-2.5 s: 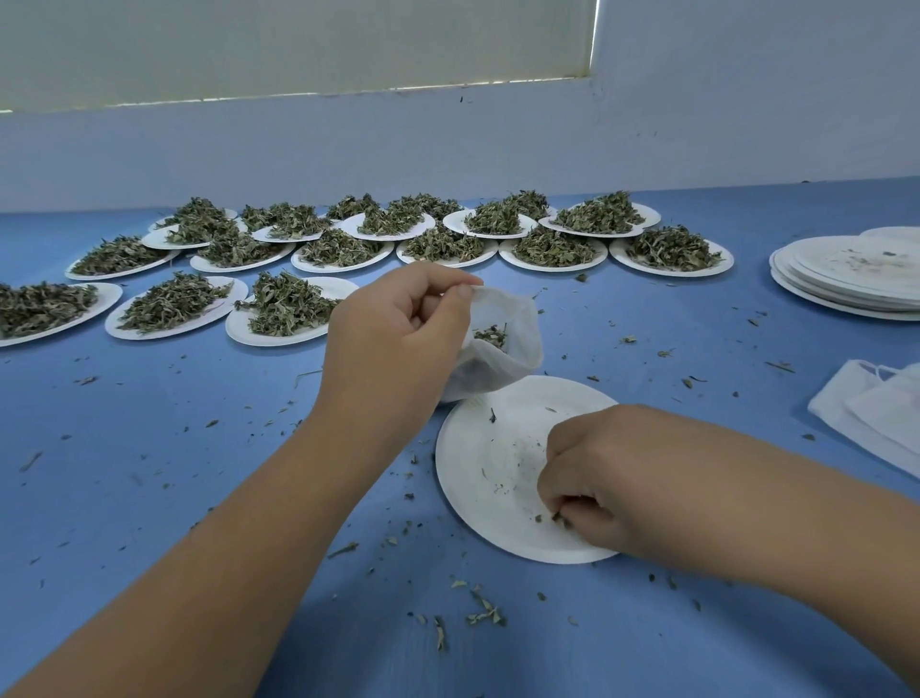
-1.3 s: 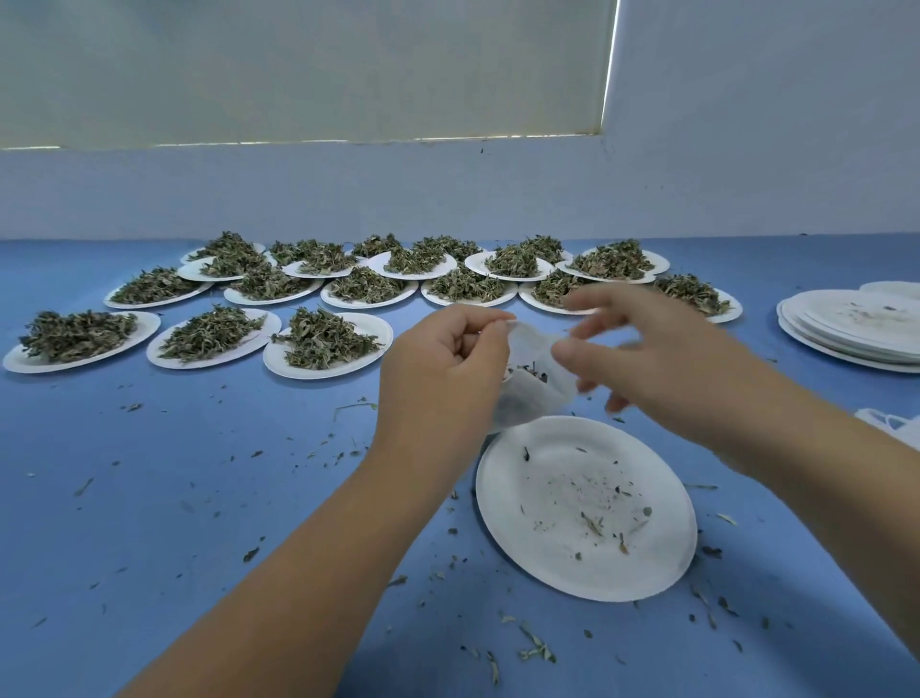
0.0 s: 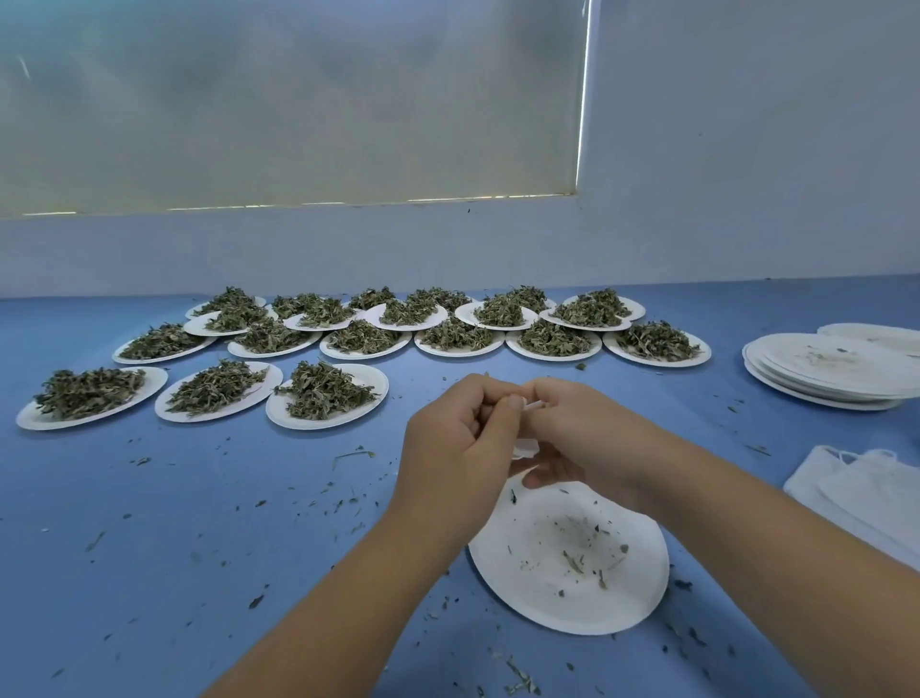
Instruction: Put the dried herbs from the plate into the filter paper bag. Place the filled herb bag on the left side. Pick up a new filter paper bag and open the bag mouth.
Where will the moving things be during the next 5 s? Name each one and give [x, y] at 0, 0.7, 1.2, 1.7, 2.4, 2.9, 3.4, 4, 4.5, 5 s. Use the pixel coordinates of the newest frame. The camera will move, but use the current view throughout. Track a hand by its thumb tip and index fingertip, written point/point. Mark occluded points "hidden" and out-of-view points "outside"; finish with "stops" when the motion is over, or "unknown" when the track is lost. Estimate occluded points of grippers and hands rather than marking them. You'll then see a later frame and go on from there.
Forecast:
white filter paper bag: [523, 439] [190, 521] outside outside outside outside hidden hidden hidden hidden
white paper plate: [569, 550] [569, 550] [569, 550] [569, 550] [569, 550] [569, 550] [569, 550] [573, 540] [617, 468] [819, 349]
left hand: [513, 398]/[537, 403] [186, 425]/[206, 426] outside outside outside outside [283, 483]/[276, 492] [531, 521]/[519, 472] [538, 415]/[525, 397] [571, 422]/[563, 400]
right hand: [491, 422]/[491, 417] [279, 450]/[252, 438] outside outside outside outside [305, 392]/[298, 442] [649, 515]/[704, 539] [698, 476]/[698, 478] [877, 379]/[877, 381]

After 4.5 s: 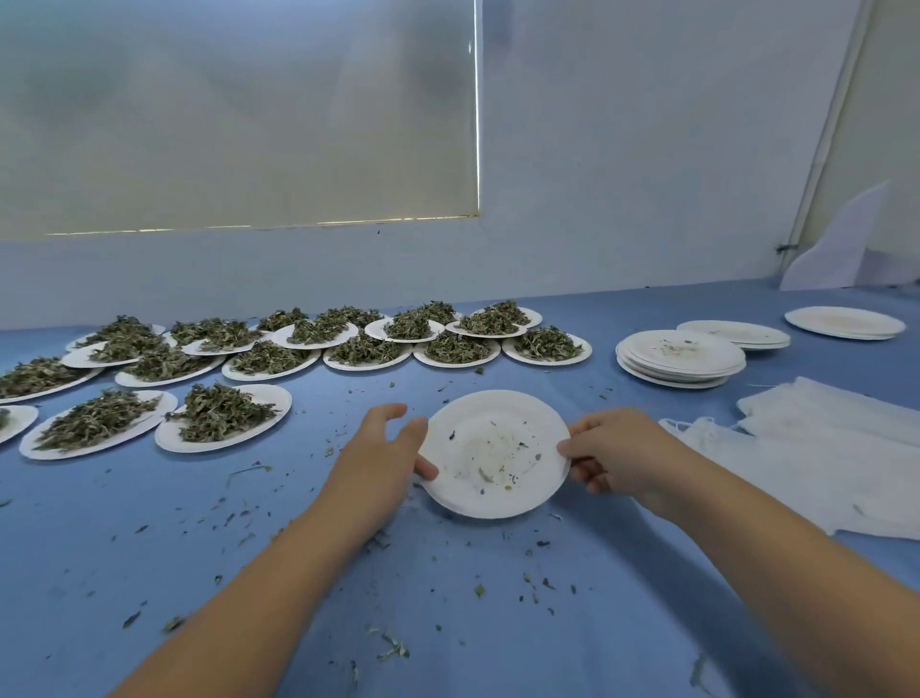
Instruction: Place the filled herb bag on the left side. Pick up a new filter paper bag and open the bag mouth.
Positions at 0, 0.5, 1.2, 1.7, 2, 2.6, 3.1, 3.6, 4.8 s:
white paper plate: [494, 453] [666, 342] [683, 351] [674, 347] stops
white filter paper bag: hidden [748, 465] [748, 465] [764, 461] [772, 466] [631, 390] [385, 424] [228, 507] [245, 508]
white paper plate: [224, 419] [224, 419] [224, 419] [224, 419] [224, 419] [224, 419] [224, 419] [224, 419] [240, 386]
left hand: [420, 412]/[411, 398] [454, 417]/[449, 399] [466, 437]/[462, 414] [467, 443]/[465, 421] [464, 448]/[462, 423] [447, 398]/[455, 375] [322, 416]/[339, 435] [168, 472]/[146, 496] [180, 472]/[153, 500]
right hand: [560, 452]/[560, 454] [698, 361]/[697, 362] [698, 372]/[698, 379] [673, 456]/[687, 455] [693, 430]/[700, 444] [616, 318]/[622, 341] [335, 354]/[337, 369] [307, 402]/[309, 410] [316, 385]/[306, 384]

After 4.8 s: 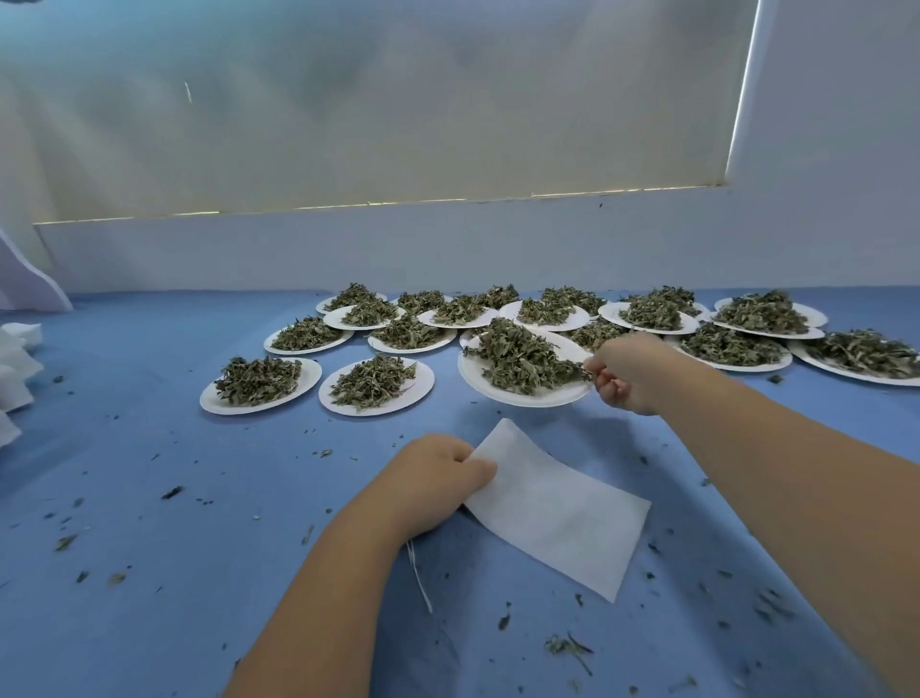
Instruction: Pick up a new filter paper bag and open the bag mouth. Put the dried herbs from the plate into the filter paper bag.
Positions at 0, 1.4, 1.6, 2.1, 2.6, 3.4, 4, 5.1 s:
white filter paper bag: [555, 508] [684, 427] [703, 429] [700, 422] [686, 418] [671, 407] [673, 437] [711, 463]
white paper plate: [526, 368] [838, 613] stops
clump of dried herbs: hidden hidden hidden hidden hidden [828, 560] [738, 565] [785, 486]
left hand: [491, 456]/[470, 482] [666, 402]/[649, 434] [685, 410]/[668, 451] [723, 429]/[714, 460] [679, 417]/[671, 428] [639, 405]/[662, 406] [643, 424]/[657, 431] [713, 453]/[717, 469]
right hand: [594, 375]/[589, 373] [847, 472]/[872, 502] [771, 433]/[787, 456] [724, 417]/[731, 450] [728, 448]/[724, 452] [770, 551]/[719, 481] [758, 563]/[729, 553] [768, 478]/[746, 473]

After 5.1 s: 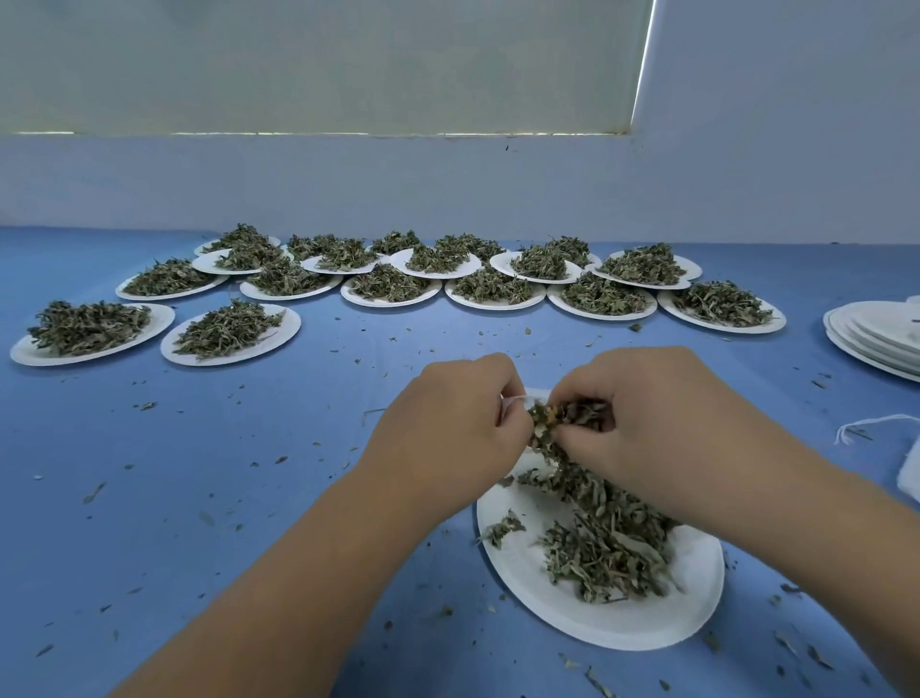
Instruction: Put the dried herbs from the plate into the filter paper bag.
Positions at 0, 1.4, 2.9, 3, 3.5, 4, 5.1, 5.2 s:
white filter paper bag: [526, 406] [540, 419] [552, 426] [553, 429] [560, 431] [573, 423] [545, 397] [547, 402]
clump of dried herbs: [566, 425] [566, 443] [574, 423] [574, 426] [571, 435] hidden [527, 393] [529, 397]
left hand: [515, 395]/[515, 411] [538, 409]/[552, 420] [550, 388]/[558, 407] [557, 389]/[565, 408] [561, 392]/[570, 411] [563, 388]/[572, 408] [506, 363]/[518, 378] [508, 368]/[520, 384]
right hand: [550, 417]/[536, 413] [549, 426]/[559, 425] [560, 430]/[564, 407] [563, 429]/[563, 421] [560, 423]/[570, 425] [546, 404]/[548, 395] [620, 493]/[585, 458] [634, 518]/[578, 457]

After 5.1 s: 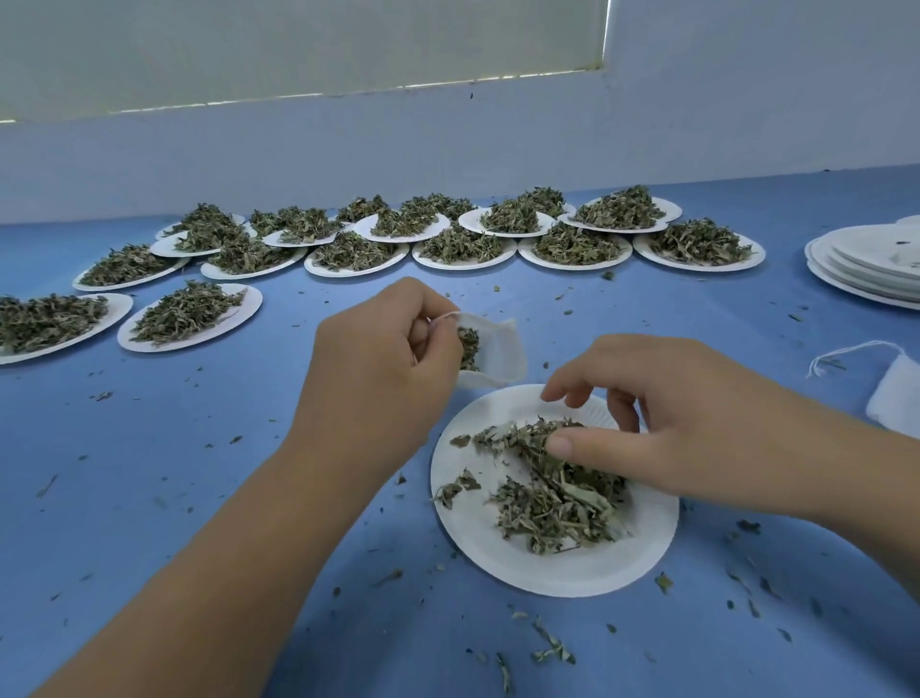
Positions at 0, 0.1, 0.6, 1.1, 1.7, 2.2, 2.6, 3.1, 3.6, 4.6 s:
white filter paper bag: [489, 351] [493, 356] [493, 362] [504, 367] [502, 362] [497, 364] [500, 370] [490, 361] [492, 373] [498, 381]
clump of dried herbs: [553, 453] [553, 453] [556, 453] [565, 412] [531, 381] [511, 384] [511, 392] [507, 367] [505, 370] [513, 375]
left hand: [446, 318]/[458, 334] [450, 324]/[462, 339] [454, 326]/[464, 337] [466, 327]/[476, 346] [487, 336]/[497, 351] [484, 339]/[494, 357] [479, 342]/[488, 357] [466, 325]/[475, 340] [475, 342]/[491, 353] [482, 345]/[501, 358]
right hand: [552, 442]/[531, 410] [564, 466]/[526, 410] [534, 463]/[521, 441] [553, 419]/[533, 396] [503, 371]/[501, 346] [506, 391]/[507, 375] [514, 342]/[515, 330] [491, 399]/[517, 332] [500, 389]/[479, 358] [504, 368]/[494, 355]

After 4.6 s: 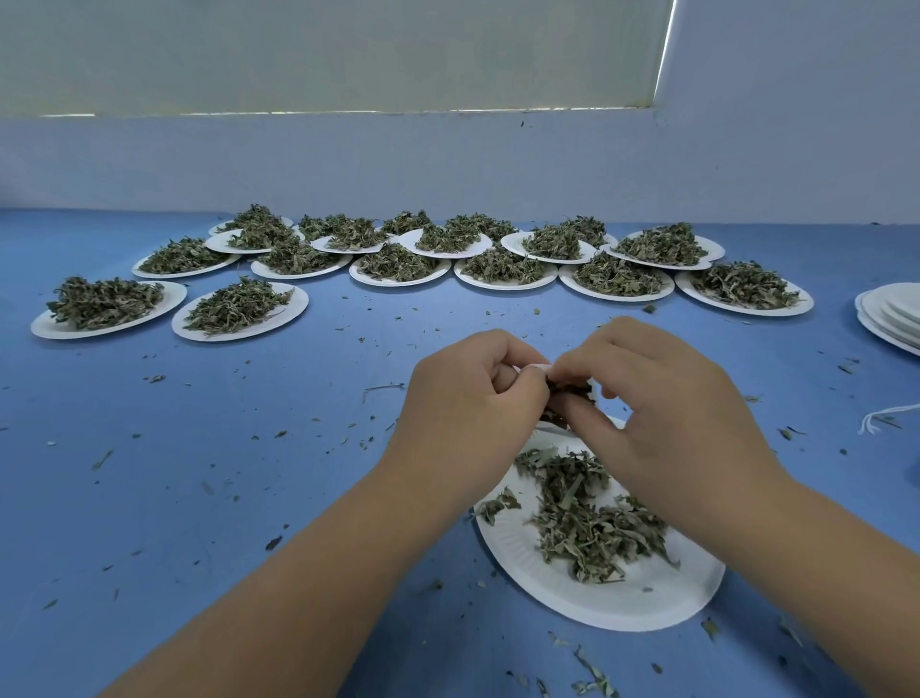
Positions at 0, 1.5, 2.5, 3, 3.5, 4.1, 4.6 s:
white filter paper bag: [551, 403] [488, 328] [511, 355] [516, 360] [514, 367] [545, 397] [560, 410]
clump of dried herbs: [566, 399] [468, 329] [495, 349] [498, 354] [494, 360] hidden hidden
clump of dried herbs: [563, 476] [563, 476] [552, 487] [534, 486] [569, 461] [598, 405] [598, 412]
left hand: [536, 366]/[556, 380] [448, 289]/[466, 294] [471, 311]/[486, 319] [474, 317]/[488, 328] [474, 325]/[485, 338] [520, 361]/[532, 371] [545, 373]/[557, 389]
right hand: [557, 391]/[548, 377] [471, 493]/[480, 398] [477, 501]/[509, 453] [509, 468]/[505, 474] [520, 452]/[521, 465] [553, 393]/[575, 417] [560, 392]/[563, 406]

